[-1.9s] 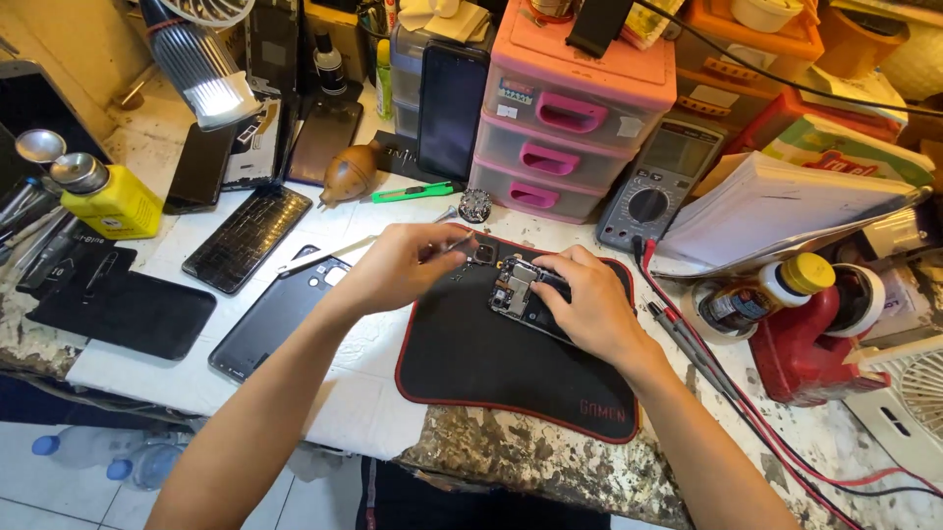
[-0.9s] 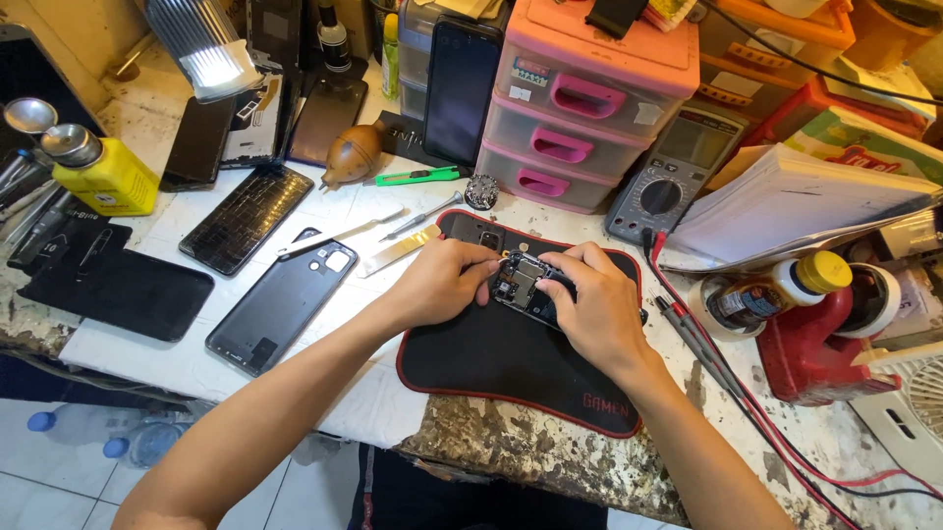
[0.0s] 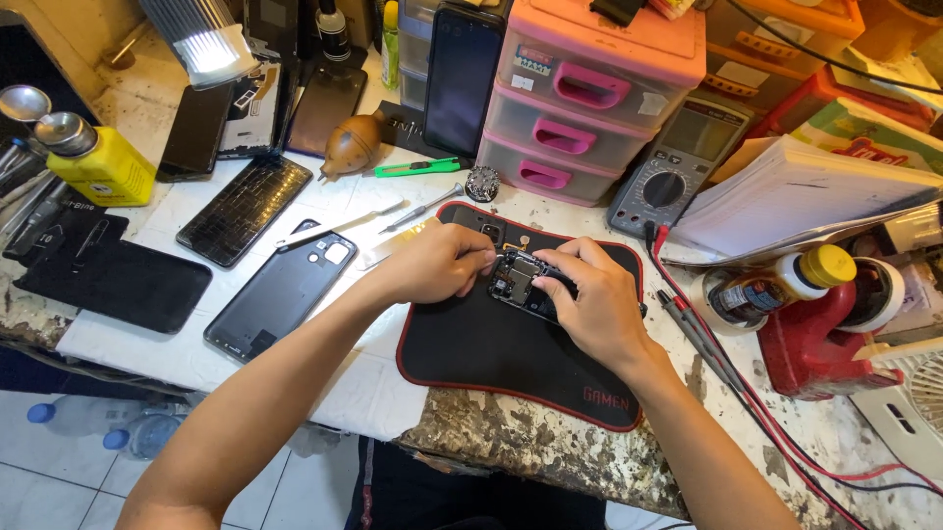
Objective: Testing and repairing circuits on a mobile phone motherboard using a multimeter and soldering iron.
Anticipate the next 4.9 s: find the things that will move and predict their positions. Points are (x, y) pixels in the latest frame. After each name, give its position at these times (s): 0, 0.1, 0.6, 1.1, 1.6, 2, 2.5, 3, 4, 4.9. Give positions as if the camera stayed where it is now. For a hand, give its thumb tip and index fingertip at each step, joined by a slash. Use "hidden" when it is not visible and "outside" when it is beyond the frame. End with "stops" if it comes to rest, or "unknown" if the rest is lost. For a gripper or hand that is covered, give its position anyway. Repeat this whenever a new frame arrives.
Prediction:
opened smartphone with exposed motherboard: (541, 290) (540, 290) (542, 290) (541, 289) (558, 285) (570, 276) (576, 264) (574, 263) (568, 271) (575, 273)
curved metal tweezers: hidden hidden hidden hidden (486, 246) (481, 260) (498, 276) (499, 277) (489, 268) (457, 277)
left hand: (487, 253)/(486, 280) (488, 252)/(487, 280) (489, 253)/(486, 280) (488, 252)/(487, 281) (482, 244)/(489, 267) (487, 265)/(501, 263) (515, 283)/(533, 279) (514, 284)/(532, 278) (508, 273)/(518, 267) (456, 281)/(467, 273)
right hand: (541, 276)/(538, 253) (540, 277)/(537, 253) (539, 277)/(537, 255) (539, 276)/(537, 252) (553, 264)/(551, 240) (569, 251)/(572, 228) (587, 236)/(595, 212) (576, 238)/(595, 213) (569, 248)/(584, 228) (572, 247)/(589, 223)

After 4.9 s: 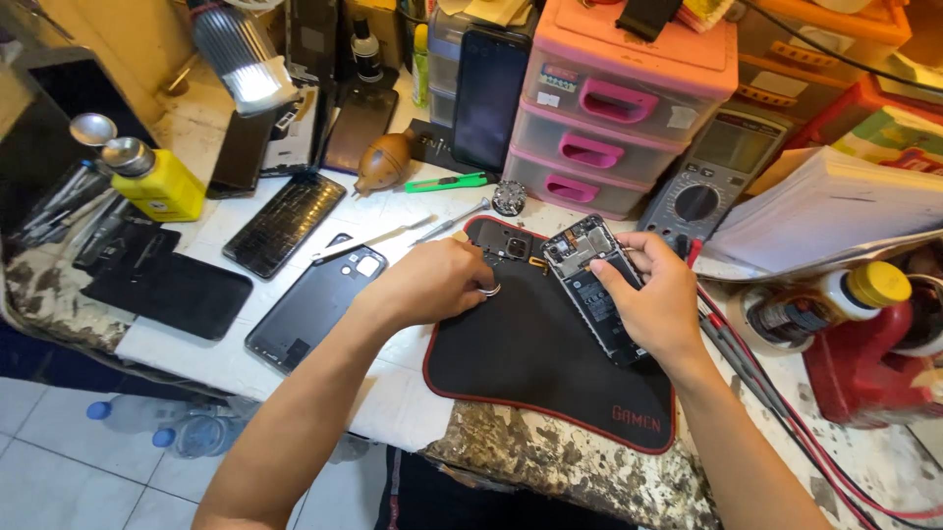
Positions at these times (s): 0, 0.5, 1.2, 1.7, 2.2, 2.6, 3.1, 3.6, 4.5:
opened smartphone with exposed motherboard: (600, 287) (601, 289) (597, 287) (592, 286) (589, 288) (585, 296) (569, 306) (552, 315) (551, 315)
curved metal tweezers: (480, 290) (440, 295) stops
flat metal pry tool: (428, 254) (428, 254) (428, 254) (428, 254) (428, 254) (431, 248) (462, 225) (539, 217) (551, 240)
white cleaning toothbrush: (374, 238) (374, 238) (405, 222) (399, 216) (399, 215) (370, 236) stops
left hand: (480, 293)/(490, 286) (386, 222)/(388, 214) (379, 239)/(379, 229) (378, 232)/(375, 218) (386, 223)/(382, 206) (416, 261)/(409, 249) (458, 242)/(452, 239) (533, 252)/(529, 255) (544, 260)/(538, 266)
right hand: (597, 261)/(614, 236) (600, 262)/(618, 236) (597, 260)/(612, 235) (593, 264)/(609, 238) (589, 270)/(603, 246) (583, 281)/(592, 254) (567, 296)/(571, 267) (548, 313)/(545, 286) (549, 316)/(546, 284)

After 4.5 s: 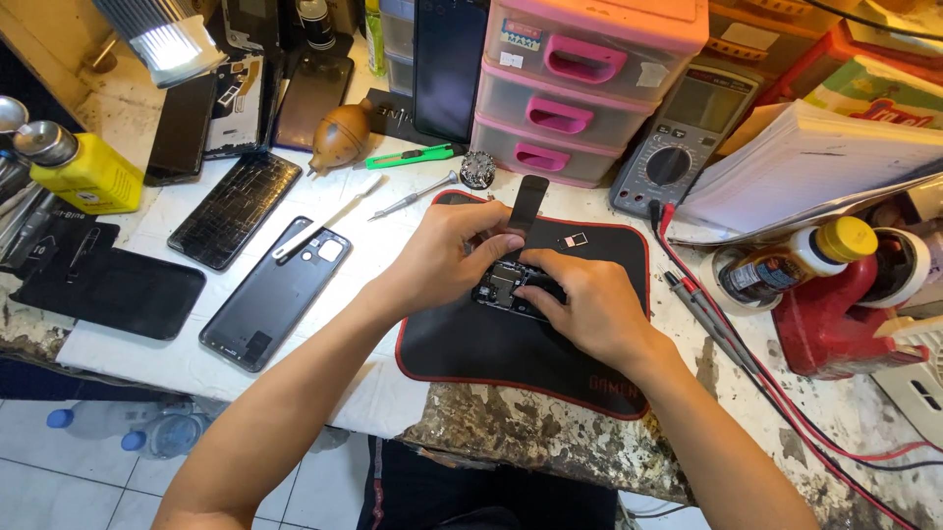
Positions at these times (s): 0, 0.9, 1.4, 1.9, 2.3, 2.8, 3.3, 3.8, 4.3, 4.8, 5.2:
flat metal pry tool: (525, 213) (524, 196) (524, 196) (520, 185) (515, 196) (524, 186) (521, 193) (493, 197) (485, 205) (490, 224) (502, 263)
left hand: (518, 235)/(512, 241) (514, 231)/(501, 240) (513, 229)/(505, 239) (514, 214)/(513, 220) (509, 218)/(506, 228) (513, 217)/(506, 221) (510, 222)/(503, 228) (483, 229)/(484, 231) (474, 235)/(477, 232) (481, 261)/(486, 253) (491, 284)/(495, 280)
right hand: (525, 292)/(521, 259) (523, 289)/(517, 260) (522, 291)/(515, 261) (519, 280)/(518, 248) (518, 281)/(512, 250) (519, 280)/(511, 250) (516, 284)/(509, 256) (517, 291)/(519, 273) (523, 304)/(527, 310) (523, 300)/(527, 311) (519, 302)/(521, 296)

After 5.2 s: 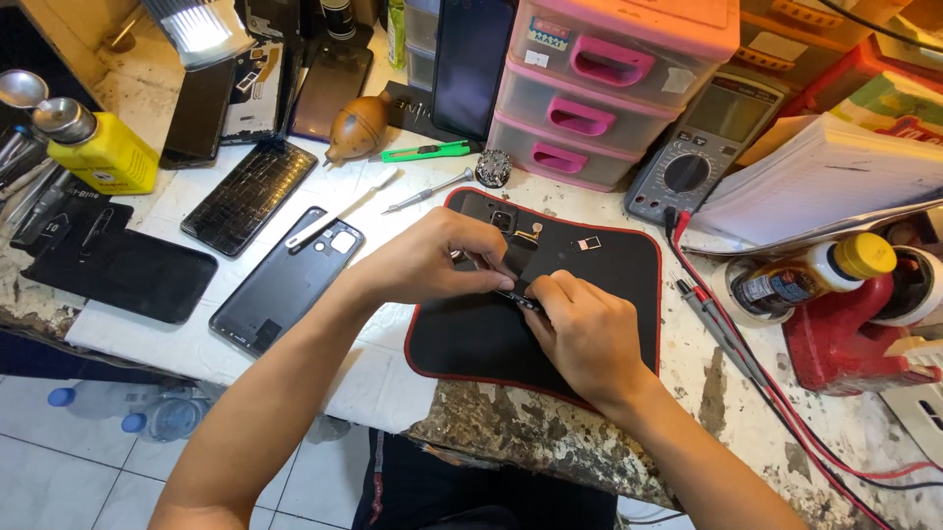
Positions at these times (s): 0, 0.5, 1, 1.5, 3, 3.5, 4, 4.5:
opened smartphone with exposed motherboard: (536, 305) (547, 283) (549, 272) (551, 268) (538, 302) stops
flat metal pry tool: (516, 262) (539, 226) (552, 192) (554, 185) (526, 198) (526, 201) (525, 204) (534, 205)
left hand: (506, 282)/(511, 279) (525, 252)/(526, 247) (534, 228)/(527, 226) (539, 220)/(532, 222) (521, 224)/(512, 227) (526, 228)/(518, 232) stops
right hand: (531, 302)/(534, 296) (535, 286)/(537, 266) (537, 272)/(541, 255) (537, 269)/(541, 251) (533, 300)/(530, 262) (533, 299)/(532, 267) (526, 310)/(537, 254) (544, 302)/(566, 261)

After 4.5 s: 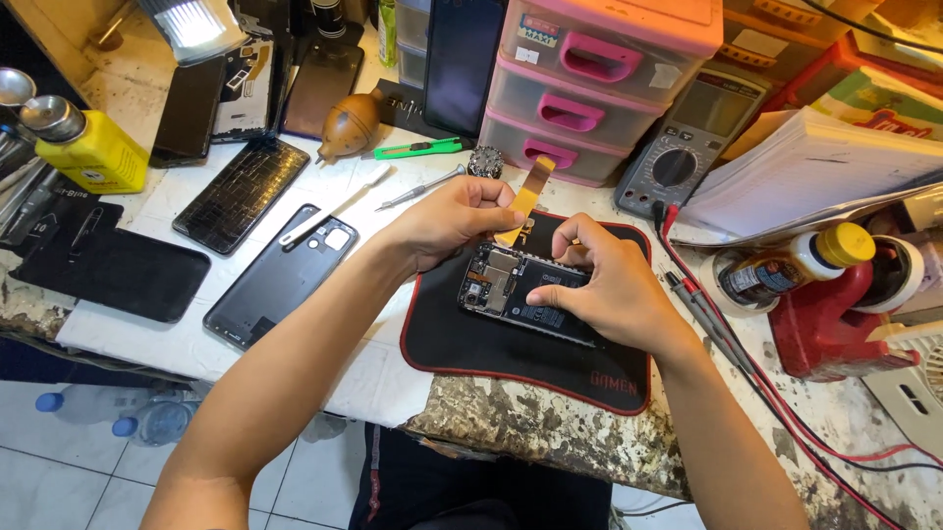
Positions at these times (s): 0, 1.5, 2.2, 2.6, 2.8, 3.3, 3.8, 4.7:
opened smartphone with exposed motherboard: (530, 293) (544, 271) (551, 268) stops
right hand: (537, 294)/(558, 254) (536, 272)/(532, 267) (530, 279)/(529, 264) (530, 285)/(524, 264) (530, 285)/(525, 259) (536, 274)/(528, 263) (540, 263)/(531, 266) (536, 263)/(530, 261)

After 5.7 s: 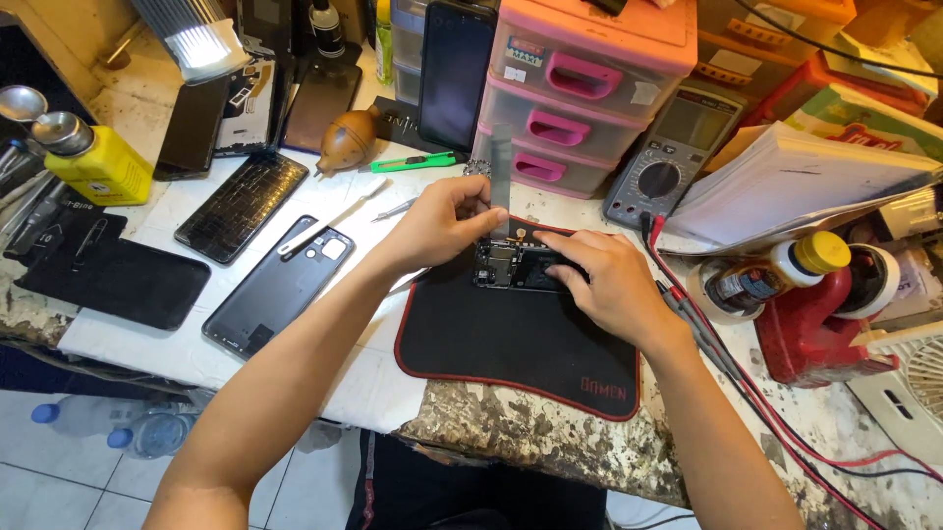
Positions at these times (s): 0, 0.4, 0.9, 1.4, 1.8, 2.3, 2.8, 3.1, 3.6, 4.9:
opened smartphone with exposed motherboard: (536, 268) (523, 275) (524, 271) (515, 275) (490, 286) (501, 288) (522, 275) (526, 271) (527, 274) (525, 265)
flat metal pry tool: (501, 183) (459, 169) (457, 164) (460, 162) (456, 161) (438, 165) (428, 203) (434, 212) (447, 231) (464, 245)
left hand: (498, 214)/(487, 218) (479, 181)/(461, 200) (476, 172)/(465, 191) (477, 174)/(467, 190) (474, 173)/(470, 190) (471, 176)/(466, 174) (465, 196)/(458, 214) (489, 206)/(475, 228) (487, 216)/(478, 242) (481, 216)/(498, 209)
right hand: (551, 267)/(543, 241) (540, 277)/(540, 240) (539, 271)/(542, 243) (526, 281)/(534, 261) (497, 290)/(502, 272) (508, 294)/(514, 261) (523, 283)/(535, 250) (526, 277)/(541, 248) (528, 279)/(536, 237) (526, 288)/(539, 252)

